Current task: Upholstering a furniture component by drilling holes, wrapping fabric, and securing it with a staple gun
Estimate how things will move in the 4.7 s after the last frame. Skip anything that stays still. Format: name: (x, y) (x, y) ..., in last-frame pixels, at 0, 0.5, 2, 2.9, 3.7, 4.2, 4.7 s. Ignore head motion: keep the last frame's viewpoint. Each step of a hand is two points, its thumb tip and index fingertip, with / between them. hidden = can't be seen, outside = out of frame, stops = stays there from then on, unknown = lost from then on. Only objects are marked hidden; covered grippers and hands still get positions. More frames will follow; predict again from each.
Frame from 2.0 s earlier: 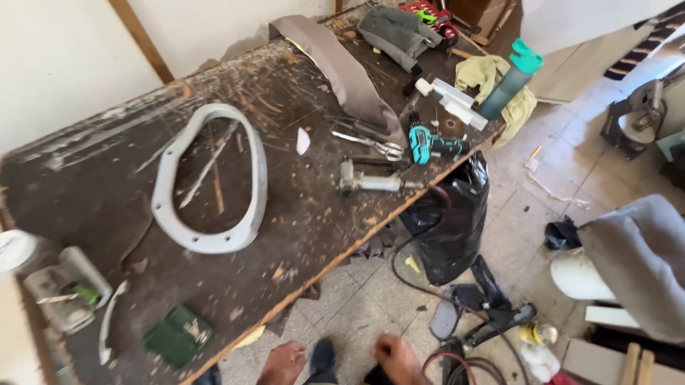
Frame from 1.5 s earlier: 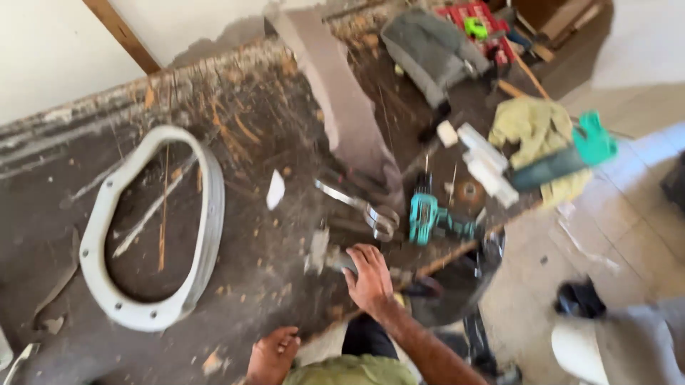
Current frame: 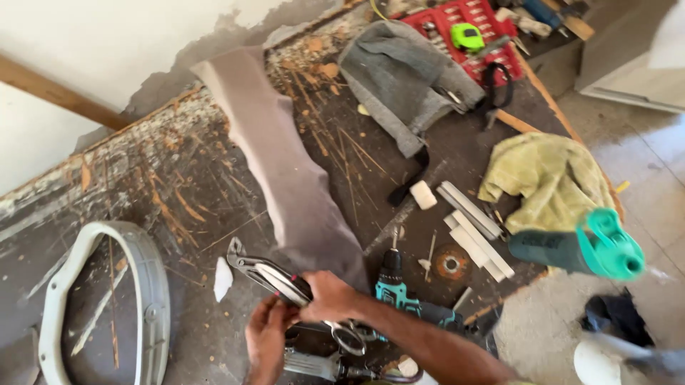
long padded panel with brown fabric: (280, 166) (280, 166) (254, 166) (146, 301) (221, 324) (222, 325) (231, 325)
pneumatic staple gun: (310, 361) (310, 361) (310, 361) (310, 361) (310, 361) (317, 317) (323, 312)
large steel scissors: (310, 305) (387, 202) (391, 179) stops
pliers with black and red handles: (268, 273) (371, 162) (370, 146) stops
gray oval plastic frame: (105, 310) (105, 310) (105, 310) (105, 310) (99, 324) (49, 319) (49, 322)
left hand: (283, 305)/(286, 295) (288, 267)/(281, 260) (243, 238)/(256, 231) (52, 343)/(90, 303) (181, 315)/(156, 298) (155, 308)/(131, 294) (237, 312)/(208, 285)
right hand: (295, 320)/(297, 298) (365, 182)/(370, 172) (285, 248)/(282, 189) outside/(273, 375) outside/(291, 381) (323, 338)/(319, 318) (252, 326)/(241, 311)

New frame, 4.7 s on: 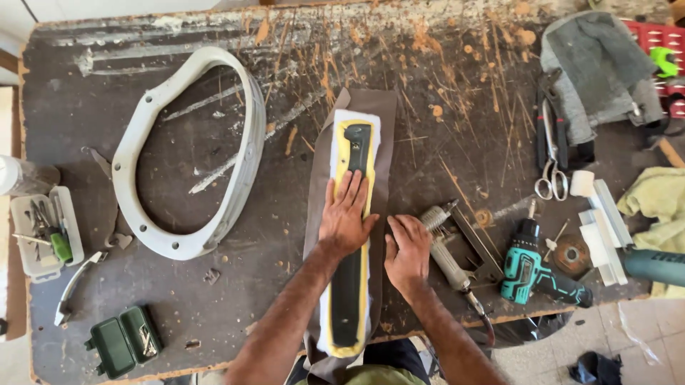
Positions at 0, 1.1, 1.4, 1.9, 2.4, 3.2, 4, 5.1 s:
long padded panel with brown fabric: (349, 230) (352, 220) (353, 207) (352, 207) (352, 206) (347, 206) (349, 202) (355, 189)
left hand: (378, 217)/(368, 179) (373, 207)/(365, 173) (376, 200)/(367, 163) (380, 224)/(367, 192) (395, 294)/(377, 239) (382, 292)/(378, 247) (380, 289)/(375, 246) (357, 311)/(353, 289)
right hand: (388, 235)/(388, 217) (373, 291)/(384, 279) (375, 271)/(391, 250) (370, 338)/(383, 318) (338, 347)/(351, 337) (357, 370)/(363, 359) (334, 381)/(330, 372) (422, 262)/(444, 253)

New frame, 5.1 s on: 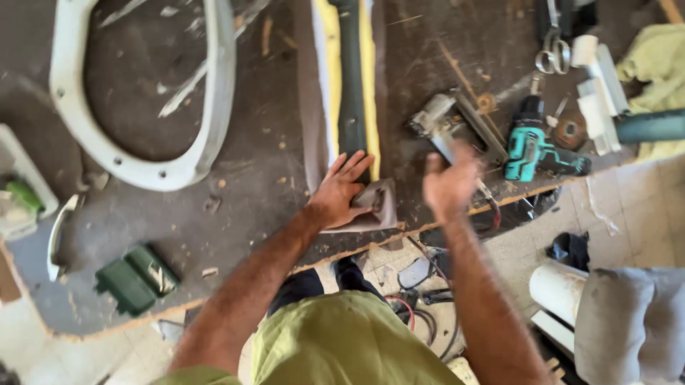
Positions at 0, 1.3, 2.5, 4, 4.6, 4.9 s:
long padded panel with brown fabric: (348, 91) (365, 89) (353, 96) (370, 88) (353, 176) (315, 147)
pneumatic staple gun: (449, 130) (378, 247) (448, 154) (454, 169) stops
left hand: (370, 213)/(364, 193) (371, 200)/(368, 194) (363, 208)/(363, 197) (369, 215)/(368, 203) (217, 133)/(218, 130) (334, 160)/(340, 117)
right hand: (430, 154)/(451, 142) (369, 265)/(373, 274) (437, 181)/(451, 143) (369, 4)/outside (466, 157)/(483, 143) (403, 219)/(414, 212)

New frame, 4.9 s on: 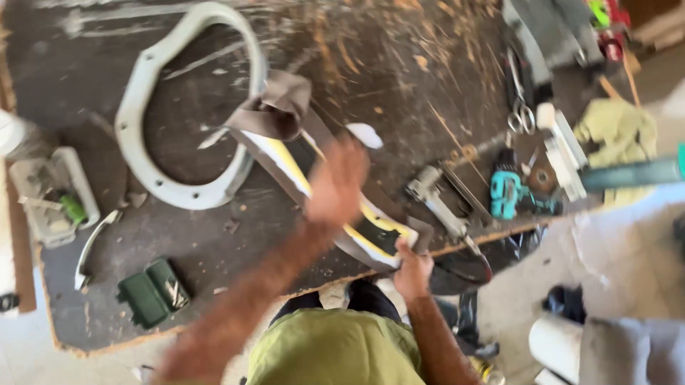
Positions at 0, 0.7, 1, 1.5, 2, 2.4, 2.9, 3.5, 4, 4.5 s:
long padded panel with brown fabric: (321, 180) (322, 182) (314, 185) (319, 188) (322, 177) (317, 176) (322, 179) (320, 171) (330, 162) (332, 158)
pneumatic staple gun: (441, 201) (441, 201) (441, 201) (441, 201) (441, 201) (441, 201) (441, 201) (432, 245) (402, 258) (409, 255)
left hand: (341, 179)/(347, 146) (379, 252)/(343, 206) (374, 255)/(339, 207) (370, 256)/(341, 204) (368, 252)/(344, 200) (358, 246)/(346, 204) (369, 250)/(352, 206) (368, 244)/(352, 206) (367, 240)/(349, 203) (365, 239)/(350, 205)
right hand: (397, 245)/(406, 241) (372, 250)/(374, 253) (374, 267)/(373, 283) (375, 273)/(385, 292) (371, 258)/(384, 283) (359, 238)/(362, 240) (369, 226)/(371, 232) (427, 261)/(434, 260) (388, 266)/(399, 259) (391, 264)/(413, 255)

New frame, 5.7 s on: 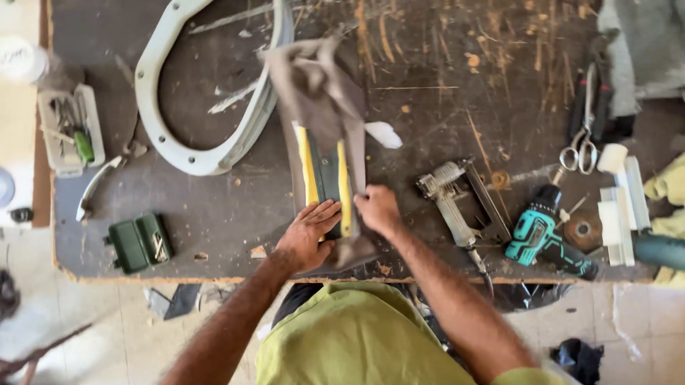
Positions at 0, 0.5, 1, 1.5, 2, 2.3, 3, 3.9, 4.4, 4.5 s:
long padded panel with brown fabric: (324, 160) (345, 190) (336, 190) (339, 193) (342, 196) (361, 191) (356, 190) (354, 193) (359, 194) (366, 191)
large steel scissors: (584, 126) (584, 126) (584, 126) (569, 132) (525, 238) (523, 241) (480, 186) (506, 188) (551, 215) (553, 210)
left hand: (334, 244)/(343, 213) (323, 232)/(323, 221) (380, 194)/(359, 185) (385, 150)/(374, 155) (402, 181)/(401, 178) (453, 179)/(426, 168) (444, 189)/(425, 176) (436, 181)/(417, 166) (436, 178)/(426, 171) (446, 185)/(429, 163)
right hand: (352, 200)/(360, 206) (387, 267)/(387, 262) (558, 176)/(553, 177) (561, 161)/(563, 153) (519, 280)/(515, 284) (538, 272)/(505, 292) (466, 226)/(467, 231) (509, 216)/(493, 231) (590, 240)/(555, 271) (575, 235)/(539, 259)

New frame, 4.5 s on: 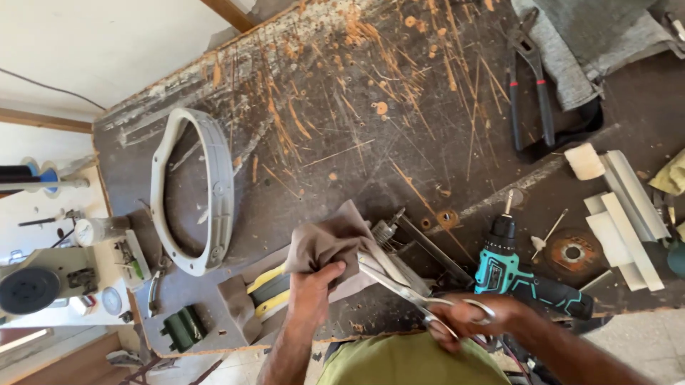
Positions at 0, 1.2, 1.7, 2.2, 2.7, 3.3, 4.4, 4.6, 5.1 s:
long padded panel with brown fabric: (294, 276) (295, 276) (295, 276) (295, 276) (298, 272) (297, 271) (285, 282) (287, 284) (278, 285)
large steel scissors: (412, 294) (343, 261) (318, 268) (314, 335) (313, 384) (266, 364) (271, 368) (258, 366) (252, 353)
brown fabric offcut: hidden (327, 282) (325, 315) hidden hidden hidden hidden hidden hidden
left hand: (345, 265)/(331, 244) (365, 314)/(367, 299) (345, 364)/(352, 325) outside (261, 324)/(279, 317) (270, 333)/(276, 331) (276, 354)/(278, 349) stops
right hand: (458, 311)/(450, 330) (379, 285)/(371, 288) (354, 292)/(360, 295) (336, 359)/(352, 356) outside outside/(313, 379) (285, 381)/(306, 376) (255, 382)/(290, 362) (270, 363)/(285, 363)

